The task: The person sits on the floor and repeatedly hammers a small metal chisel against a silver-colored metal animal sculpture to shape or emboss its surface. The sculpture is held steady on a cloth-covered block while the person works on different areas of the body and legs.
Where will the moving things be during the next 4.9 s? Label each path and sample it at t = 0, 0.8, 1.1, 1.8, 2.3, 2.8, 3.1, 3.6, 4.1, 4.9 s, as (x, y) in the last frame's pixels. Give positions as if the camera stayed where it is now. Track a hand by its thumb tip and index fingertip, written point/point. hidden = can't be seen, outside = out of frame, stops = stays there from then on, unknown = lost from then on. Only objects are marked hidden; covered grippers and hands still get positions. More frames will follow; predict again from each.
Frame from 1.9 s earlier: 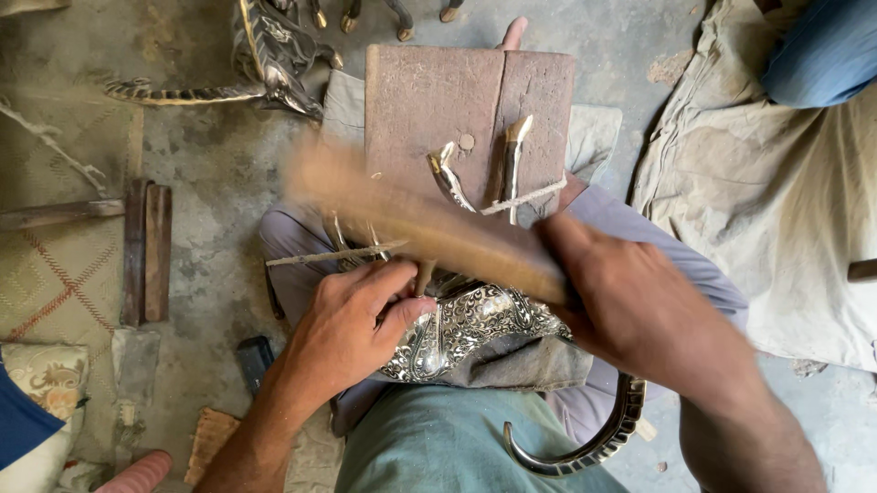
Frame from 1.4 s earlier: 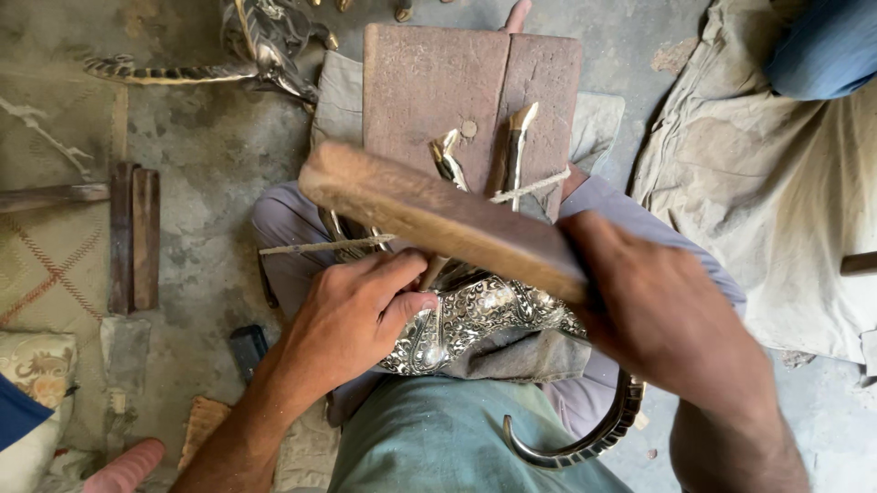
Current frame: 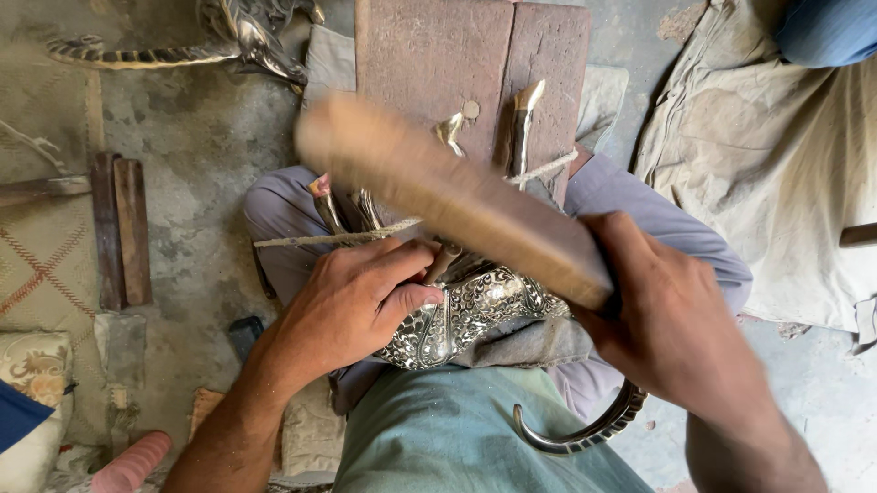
wooden mallet stick: (480, 219) (501, 232) (656, 210) (722, 425) (679, 333) (651, 222) (631, 163) (613, 170) (575, 234) (607, 260)
small metal chisel: (440, 266) (425, 260) (344, 263) (311, 319) (310, 324) (383, 258) (410, 251) (412, 249) (411, 249) (420, 251)
left hand: (440, 296)/(432, 264) (428, 284)/(423, 256) (376, 284)/(362, 260) (344, 342)/(320, 311) (336, 344)/(323, 317) (401, 293)/(390, 251) (423, 290)/(397, 262) (419, 284)/(398, 254) (412, 286)/(391, 255) (418, 282)/(416, 249)
right hand: (579, 304)/(588, 231) (578, 317)/(589, 248) (596, 329)/(634, 295) outside/(675, 464) (631, 437)/(697, 375) (651, 332)/(683, 257) (651, 284)/(665, 195) (657, 274)/(648, 191) (633, 308)/(636, 214) (684, 297)/(658, 225)

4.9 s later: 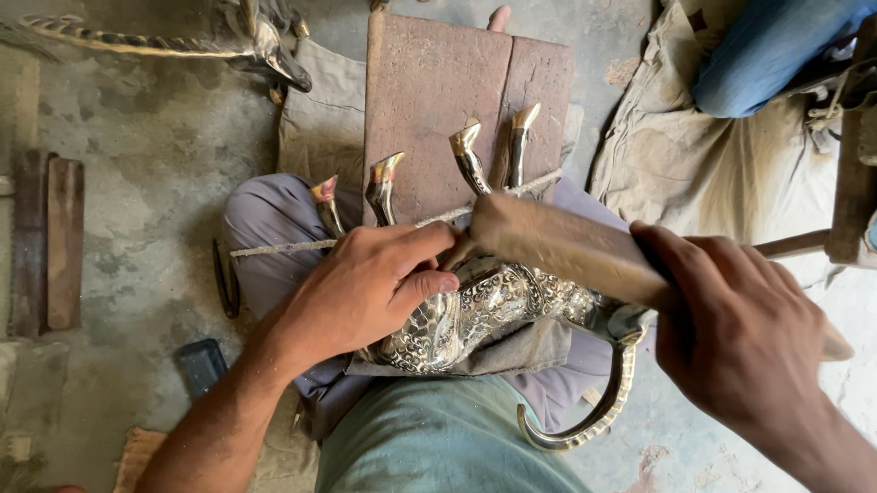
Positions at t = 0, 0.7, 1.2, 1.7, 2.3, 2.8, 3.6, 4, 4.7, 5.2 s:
wooden mallet stick: (610, 263) (652, 173) (589, 220) (565, 236) (574, 250) (729, 250) (538, 271) (537, 282) stops
small metal chisel: (455, 255) (432, 253) (421, 253) (413, 258) (404, 269) (352, 216) (472, 277) stops
engraved silver ibex sculpture: (491, 301) (491, 301) (491, 301) (491, 301) (491, 301) (491, 301) (476, 309) stops
left hand: (456, 282)/(449, 254) (440, 286)/(418, 259) (431, 282)/(413, 255) (422, 285)/(407, 260) (417, 290)/(407, 261) (389, 260)/(369, 225) (460, 313)/(461, 269) (459, 313)/(464, 269) (455, 310)/(470, 268) (457, 307)/(469, 274)
right hand: (673, 291)/(653, 232) (639, 263)/(660, 194) (643, 269)/(621, 208) (611, 270)/(608, 203) (609, 270)/(593, 200) (666, 332)/(703, 310) (563, 369)/(605, 307) (560, 379)/(597, 323) (557, 372)/(596, 321) (553, 372)/(589, 328)

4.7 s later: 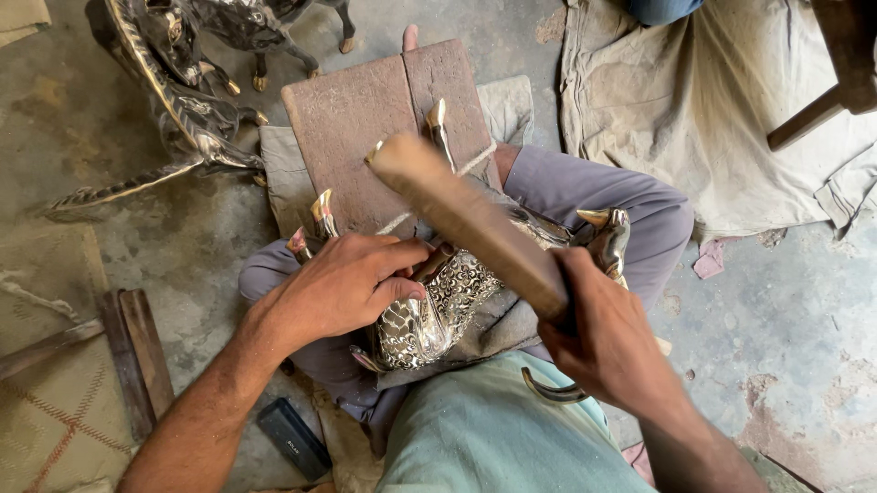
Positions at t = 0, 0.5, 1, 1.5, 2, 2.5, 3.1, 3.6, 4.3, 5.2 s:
wooden mallet stick: (486, 236) (494, 242) (613, 176) (560, 148) (526, 155) (509, 186) (525, 143) (529, 215) (510, 102) (440, 169)
small metal chisel: (433, 263) (436, 264) (459, 254) (401, 243) (399, 249) (391, 252) (392, 250) (406, 253) (373, 253) (362, 265)
engraved silver ibex sculpture: (460, 285) (460, 286) (477, 276) (456, 272) stops
left hand: (425, 293)/(429, 254) (426, 291)/(432, 259) (448, 272)/(466, 237) (417, 276)/(397, 251) (414, 281)/(390, 260) (405, 284)/(387, 258) (404, 279)/(388, 252) (413, 276)/(400, 248) (395, 278)/(378, 257) (383, 284)/(369, 271)
right hand: (537, 318)/(553, 260) (541, 320)/(559, 269) (546, 295)/(568, 253) (575, 236)/(566, 165) (581, 201)/(561, 147) (570, 204)/(516, 143) (576, 208)/(551, 138) (585, 221)/(552, 163) (540, 186)/(517, 118) (525, 173)/(489, 138)

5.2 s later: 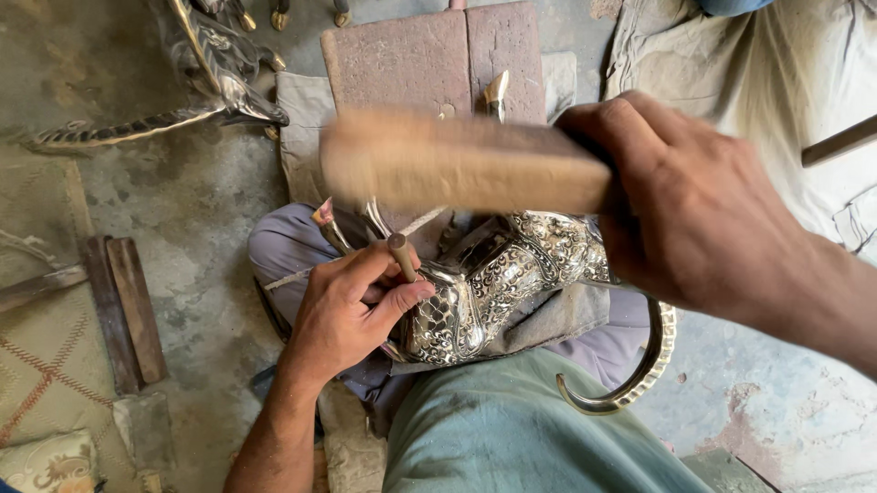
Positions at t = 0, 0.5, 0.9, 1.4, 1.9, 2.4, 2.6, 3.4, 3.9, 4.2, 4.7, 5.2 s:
wooden mallet stick: (514, 167) (541, 200) (539, 197) (615, 155) (402, 121) (405, 127) (399, 122) (439, 175) (403, 167) (454, 75) (836, 139) (752, 242)
small metal chisel: (406, 263) (413, 271) (417, 261) (399, 249) (399, 261) (404, 262) (406, 264) (405, 256) (407, 258) (410, 248) (363, 278) (416, 314)
left hand: (429, 288)/(412, 270) (431, 291)/(418, 265) (436, 294)/(424, 266) (423, 274)/(409, 256) (433, 280)/(413, 270) (436, 280)/(419, 270) (439, 284)/(419, 275) (437, 284)/(417, 266) (436, 288)/(421, 265) (438, 278)/(422, 258) (401, 292)/(381, 277) (454, 318)/(434, 302)
right hand: (616, 186)/(581, 140) (614, 199)/(591, 146) (627, 216)/(605, 170) (687, 172)/(665, 115) (503, 186)/(490, 125) (507, 152)/(472, 139) (509, 162)/(467, 143) (511, 159)/(484, 145) (517, 174)/(495, 171) (467, 172)/(451, 115) (745, 233)/(770, 213) (706, 268)/(707, 258)

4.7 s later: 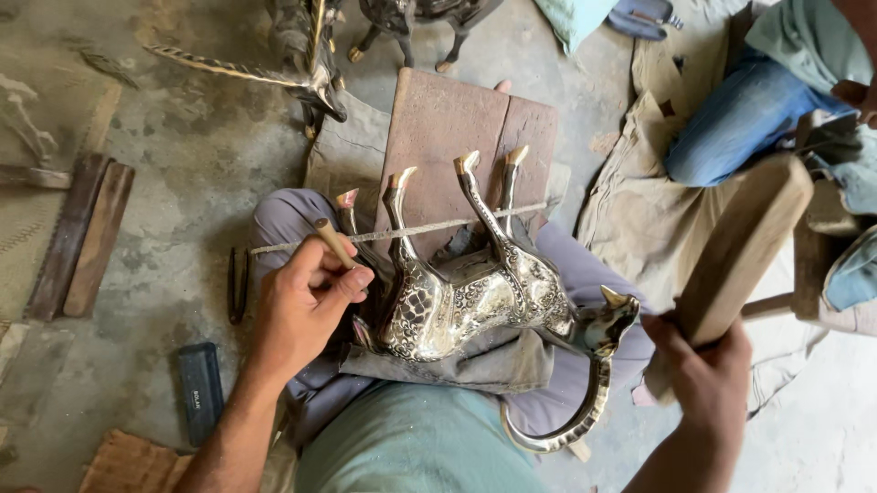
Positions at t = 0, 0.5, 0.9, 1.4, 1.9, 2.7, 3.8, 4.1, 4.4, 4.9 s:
wooden mallet stick: (726, 267) (663, 355) (668, 350) (720, 192) (443, 204) (477, 215) (542, 243) (534, 206) (499, 214) (514, 234)
small metal chisel: (337, 246) (372, 291) (407, 283) (434, 270) (424, 264) (415, 260) (432, 279) (448, 271) (445, 269) (441, 270)
left hand: (365, 270)/(352, 254) (404, 306)/(391, 289) (435, 295)/(406, 258) (461, 276)/(442, 267) (452, 271)/(435, 260) (445, 265)/(428, 256) (460, 274)/(444, 263) (467, 282)/(451, 261) (466, 285)/(446, 278) (458, 278)/(446, 259)
right hand: (655, 324)/(676, 315) (623, 368)/(625, 361) (626, 363)/(630, 358) (694, 277)/(750, 224) (546, 213)/(529, 170) (516, 202)/(509, 183) (602, 244)/(591, 212) (608, 260)/(605, 224) (591, 257)/(567, 232) (581, 242)/(569, 227)

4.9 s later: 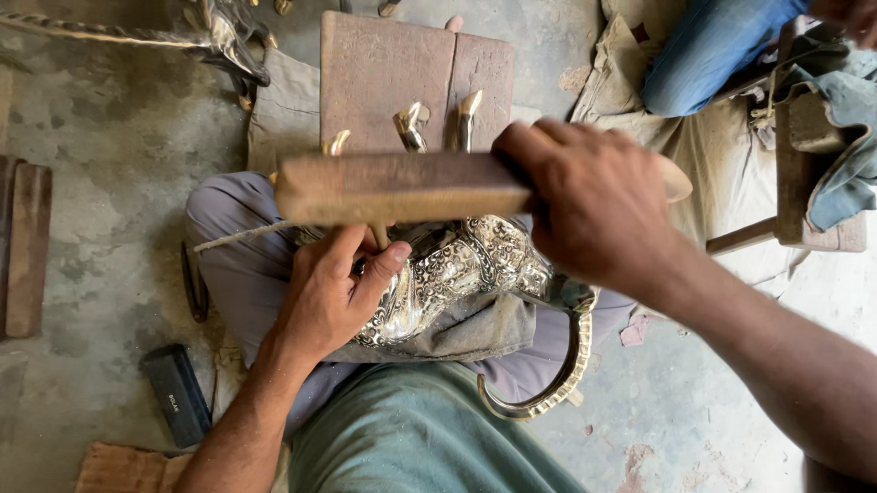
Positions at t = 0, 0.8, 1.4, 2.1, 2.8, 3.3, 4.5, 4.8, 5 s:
wooden mallet stick: (466, 186) (442, 172) (432, 171) (493, 173) (461, 223) (515, 175) (569, 179) (548, 220) (544, 184)
small metal chisel: (381, 238) (371, 230) (381, 246) (404, 252) (399, 251) (409, 238) (430, 247) (402, 237) (396, 251)
left hand: (401, 245)/(387, 224) (394, 246)/(382, 234) (399, 260)/(382, 246) (413, 277)/(406, 249) (414, 271)/(410, 241) (411, 268)/(416, 232) (427, 278)/(431, 238) (407, 269)/(393, 248) (403, 275)/(401, 252)
right hand: (540, 187)/(525, 171) (539, 200)/(511, 173) (518, 231)/(511, 186) (507, 277)/(528, 218) (531, 256)/(522, 217) (510, 250)/(526, 211) (494, 257)/(532, 227) (520, 309)/(543, 263) (514, 296)/(546, 222)

